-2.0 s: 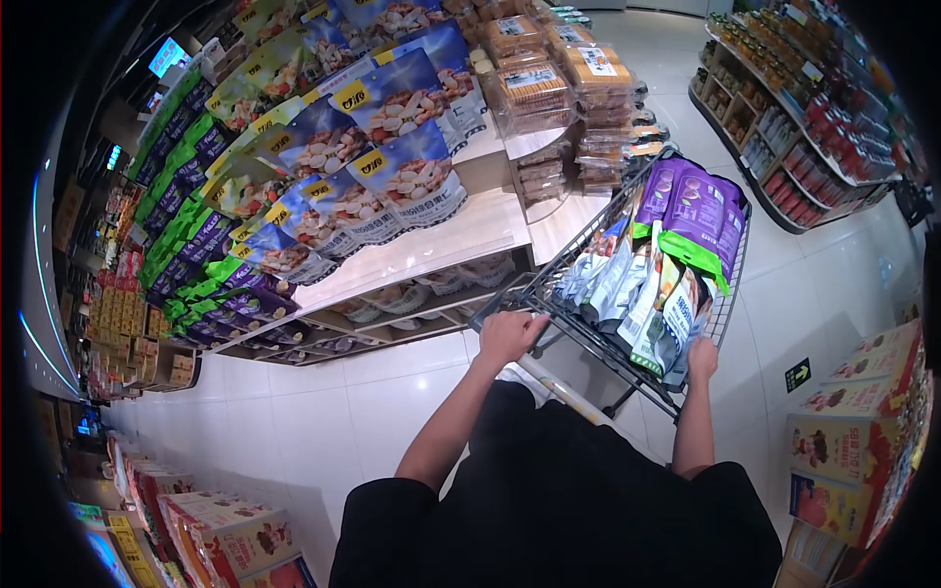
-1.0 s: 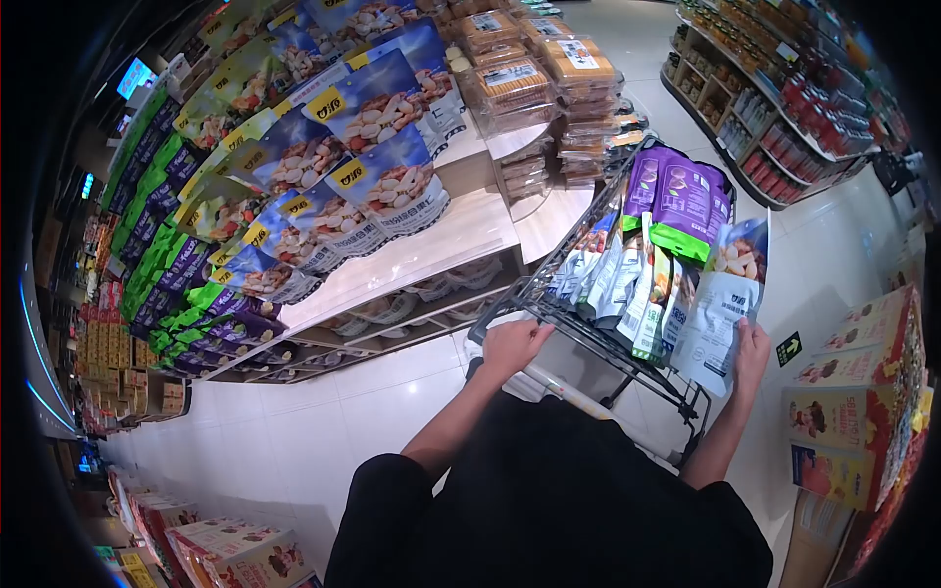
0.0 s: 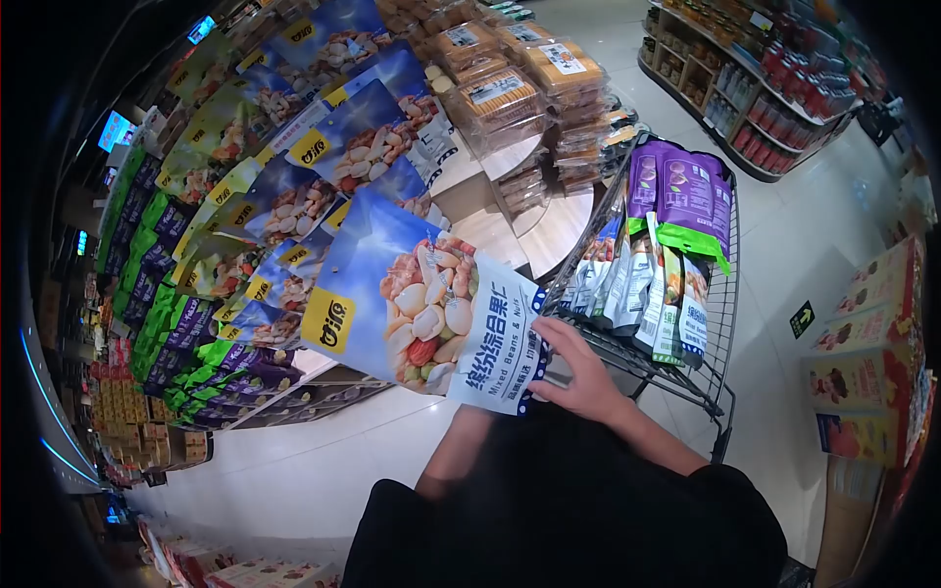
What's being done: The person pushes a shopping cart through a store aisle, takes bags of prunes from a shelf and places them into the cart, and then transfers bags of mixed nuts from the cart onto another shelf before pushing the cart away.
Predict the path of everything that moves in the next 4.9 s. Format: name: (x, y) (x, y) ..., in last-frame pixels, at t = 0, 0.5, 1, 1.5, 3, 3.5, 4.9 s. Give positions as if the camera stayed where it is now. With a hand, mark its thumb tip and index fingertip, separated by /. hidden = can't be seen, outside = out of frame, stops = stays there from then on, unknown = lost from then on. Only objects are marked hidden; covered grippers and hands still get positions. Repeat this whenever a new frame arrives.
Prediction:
blue mixed nuts bag: (426, 309) (530, 158) (427, 110) stops
blue mixed nuts bag: hidden hidden hidden hidden (526, 284) (409, 223) (449, 189)
left hand: (523, 322)/(525, 301) (444, 235)/(436, 223) (445, 195)/(465, 186) (435, 201)/(455, 199) (509, 307)/(542, 302) (419, 255)/(410, 242) (479, 293)/(479, 287)
right hand: (532, 390)/(536, 335) (489, 257)/(500, 241) (434, 172)/(449, 136) (491, 218)/(499, 206) (570, 394)/(560, 386) (511, 372)/(507, 361) (628, 317)/(627, 325)

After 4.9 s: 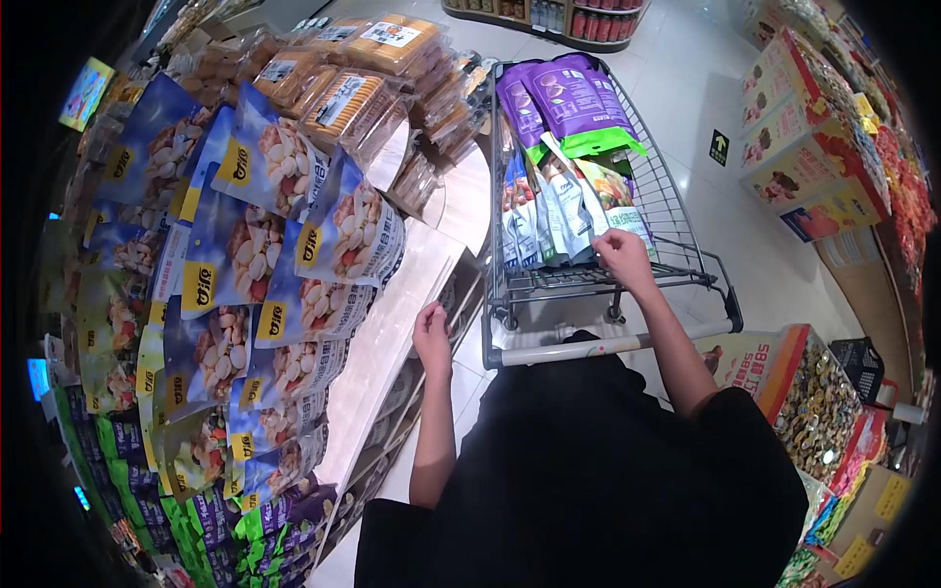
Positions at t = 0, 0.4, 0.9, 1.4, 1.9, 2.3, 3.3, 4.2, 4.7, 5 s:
green beans and dried fruit bag: (617, 206) (613, 195) (636, 184) (418, 269) (370, 378) (294, 456) (291, 491) stops
blue mixed nuts bag: hidden hidden hidden (584, 204) (584, 204) (584, 204) (584, 204) (583, 189) (516, 224) (378, 384)
left hand: (442, 308)/(436, 301) (496, 313)/(482, 299) (491, 311)/(477, 303) (544, 370)/(502, 307) (406, 420)/(417, 397) (319, 478)/(316, 471) (319, 467)/(325, 454) (457, 374)/(458, 363) (466, 331)/(480, 296) (401, 375)/(425, 338)
right hand: (596, 241)/(598, 249) (608, 224)/(613, 210) (672, 206)/(669, 207) (548, 362)/(529, 357) (427, 353)/(413, 297) (327, 449)/(322, 433) (374, 415)/(372, 412) (582, 210)/(587, 207) (569, 324)/(575, 312) (473, 447)/(456, 433)

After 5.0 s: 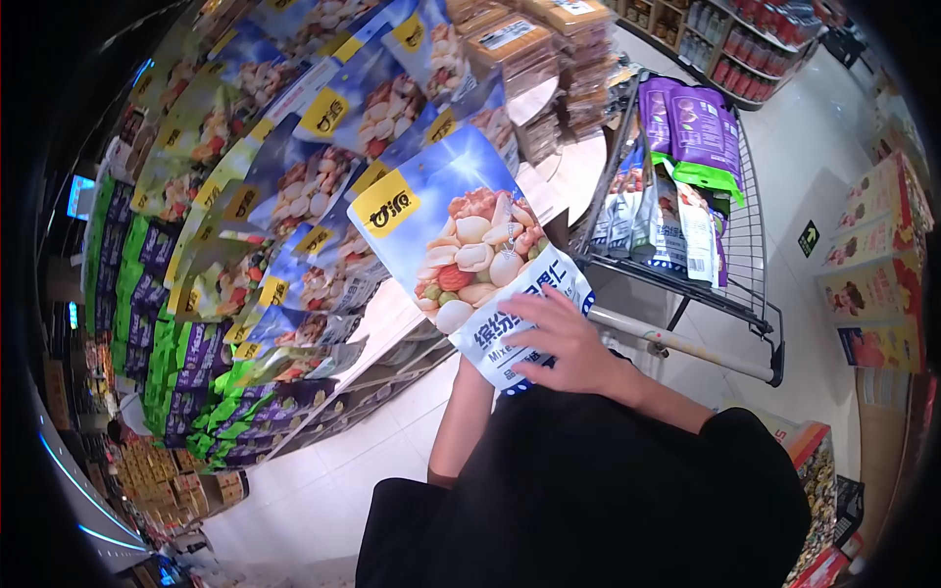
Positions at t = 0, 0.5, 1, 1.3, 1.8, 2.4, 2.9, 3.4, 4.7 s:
blue mixed nuts bag: (470, 253) (411, 308) (346, 287) (365, 266) (333, 290) (324, 304) (320, 316) stops
blue mixed nuts bag: hidden hidden hidden hidden hidden (669, 224) (669, 224) (669, 222) (401, 275)
left hand: (485, 266)/(519, 248) (388, 350)/(407, 336) (348, 347)/(372, 331) (350, 337)/(367, 322) (339, 340)/(356, 329) (335, 324)/(351, 321) (486, 440)/(494, 438) (517, 451)/(521, 447) (448, 343)/(438, 305)
right hand: (525, 362)/(518, 338) (446, 341)/(440, 306) (372, 300)/(368, 279) (387, 294)/(382, 279) (368, 303)/(363, 288) (513, 288)/(511, 285) (696, 229)/(704, 233) (680, 248)/(689, 245) (514, 270)/(503, 261)

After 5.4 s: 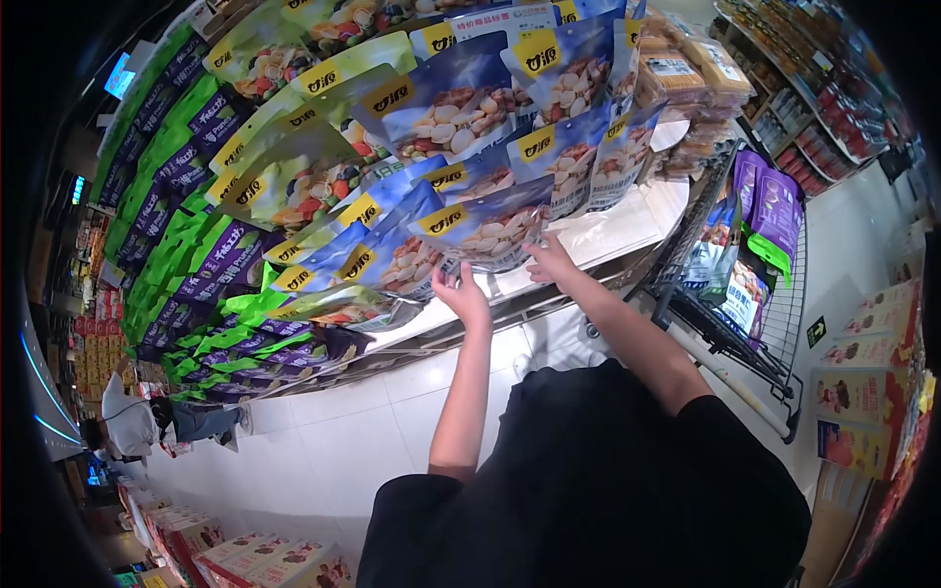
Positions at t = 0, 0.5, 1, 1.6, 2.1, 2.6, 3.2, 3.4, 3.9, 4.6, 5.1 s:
green beans and dried fruit bag: (723, 257) (723, 257) (723, 257) (724, 259) (723, 253) (775, 233) (716, 191) (650, 189) (566, 203) (558, 202) (558, 202)
blue mixed nuts bag: hidden hidden (715, 254) (715, 254) (715, 254) (715, 254) (715, 254) (715, 254) (715, 254) (715, 254) (743, 250)
left hand: (468, 261)/(451, 261) (453, 248)/(486, 236) (632, 275)/(624, 261) (669, 306)/(664, 284) (668, 305)/(664, 284) (667, 303)/(661, 285) (649, 282)/(640, 260) (604, 263)/(591, 248) (541, 244)/(547, 250) (647, 276)/(633, 265) (657, 307)/(641, 289)
right hand: (523, 243)/(537, 236) (564, 244)/(553, 244) (745, 256)/(744, 261) (712, 266)/(726, 254) (712, 270)/(715, 258) (779, 258)/(772, 250) (737, 255)/(722, 242) (687, 244)/(675, 222) (614, 212)/(614, 197) (714, 259)/(715, 268) (746, 262)/(739, 266)

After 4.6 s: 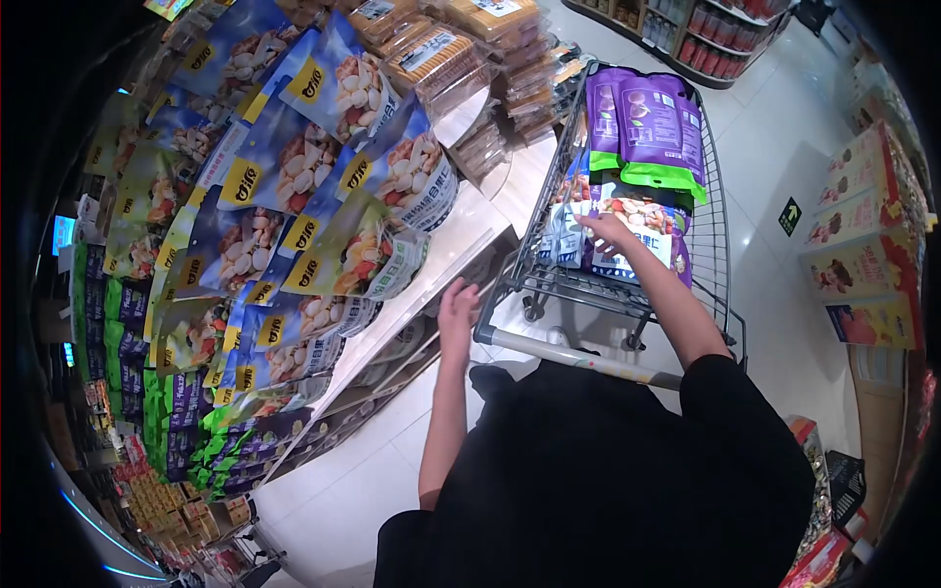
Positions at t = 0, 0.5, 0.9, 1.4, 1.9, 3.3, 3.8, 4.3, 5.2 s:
metal shopping cart: (632, 228) (632, 228) (632, 228) (632, 228) (632, 228) (628, 228) (630, 225) (612, 233) (612, 233)
blue mixed nuts bag: (573, 220) (595, 200) (544, 184) (375, 219) (420, 199) (397, 212) stops
blue mixed nuts bag: (556, 223) (556, 223) (556, 223) (556, 223) (556, 223) (563, 216) (560, 223) (532, 226) (304, 397)
left hand: (462, 292)/(458, 281) (486, 319)/(470, 304) (470, 299)/(463, 275) (429, 275)/(418, 265) (413, 249)/(402, 243) (508, 287)/(504, 274) (508, 288)/(502, 276) (481, 285)/(491, 273) (298, 415)/(289, 403)
right hand: (577, 220)/(593, 222) (608, 210)/(606, 217) (621, 224)/(603, 217) (487, 222)/(484, 180) (439, 235)/(447, 198) (555, 228)/(572, 230) (571, 207)/(575, 218) (629, 246)/(597, 235) (319, 365)/(316, 362)

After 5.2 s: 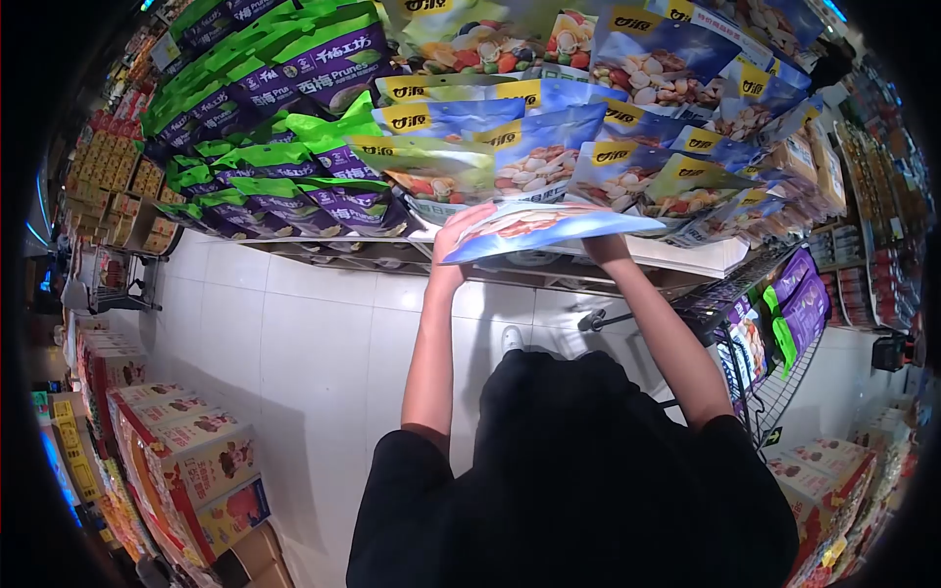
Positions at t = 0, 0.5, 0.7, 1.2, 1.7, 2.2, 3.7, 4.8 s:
blue mixed nuts bag: (544, 232) (488, 188) (513, 210) (460, 197) (446, 199) stops
blue mixed nuts bag: (747, 345) (747, 345) (747, 345) (747, 345) (747, 345) (747, 345) (769, 338) (580, 191)
left hand: (492, 235)/(493, 213) (447, 236)/(441, 226) (458, 230)/(460, 222) (425, 231)/(410, 230) (431, 239)/(435, 241) (663, 316)/(658, 325) (693, 312)/(692, 315) (574, 227)/(541, 214)
right hand: (569, 220)/(563, 212) (529, 213)/(530, 212) (550, 222)/(551, 212) (494, 225)/(504, 216) (563, 276)/(558, 262) (772, 337)/(768, 335) (796, 344)/(790, 345) (626, 239)/(630, 231)

